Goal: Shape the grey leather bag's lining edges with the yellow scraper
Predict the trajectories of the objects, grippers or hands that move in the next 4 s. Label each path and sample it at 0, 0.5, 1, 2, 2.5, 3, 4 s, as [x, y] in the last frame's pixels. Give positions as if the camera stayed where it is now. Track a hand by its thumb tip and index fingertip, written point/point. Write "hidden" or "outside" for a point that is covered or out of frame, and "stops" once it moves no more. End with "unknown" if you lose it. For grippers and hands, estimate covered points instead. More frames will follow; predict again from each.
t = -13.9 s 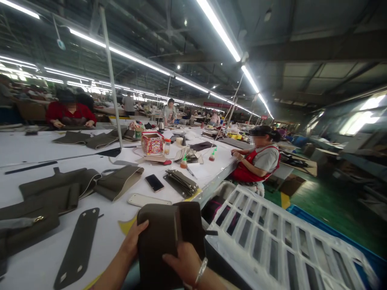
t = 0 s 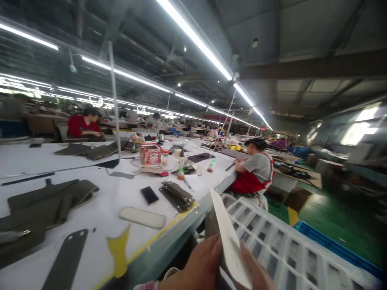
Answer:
grey leather bag: hidden outside outside outside hidden hidden [196, 282]
bag lining with cream base: [225, 240] [201, 274] [214, 283] outside outside outside outside
left hand: [224, 270]/[228, 238] [188, 279]/[203, 261] [188, 277]/[192, 270] [164, 278]/[166, 272] unknown
right hand: [241, 252]/[233, 245] outside/[219, 240] outside/[233, 261] outside/[198, 285] unknown

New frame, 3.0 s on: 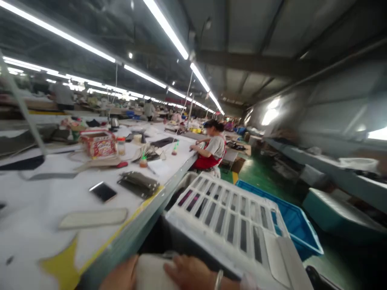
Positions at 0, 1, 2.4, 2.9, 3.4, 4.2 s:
grey leather bag: hidden [162, 252] [169, 264] stops
bag lining with cream base: [154, 272] [160, 271] [165, 280] stops
right hand: [175, 286]/[168, 258] [170, 289]/[161, 258] [197, 261]/[191, 272] unknown

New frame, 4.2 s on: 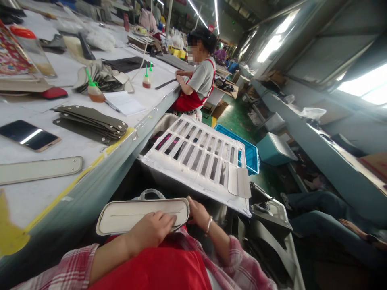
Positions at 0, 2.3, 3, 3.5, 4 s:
bag lining with cream base: [143, 217] [150, 210] [149, 213] [140, 217] [146, 215]
left hand: [167, 226]/[176, 217] [99, 209]/[92, 220] [102, 207]/[93, 221] [105, 211]/[97, 223] [121, 218]/[125, 212]

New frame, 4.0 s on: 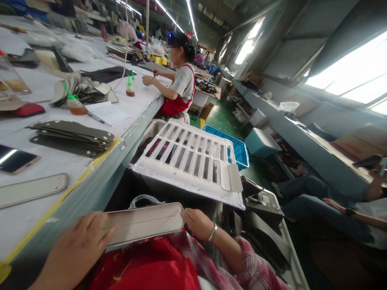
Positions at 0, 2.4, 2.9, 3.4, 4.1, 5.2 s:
right hand: [181, 212]/[183, 224] [178, 211]/[183, 213] [175, 203]/[177, 204] [180, 214]/[185, 222] [181, 212]/[188, 220] [174, 207]/[180, 219]

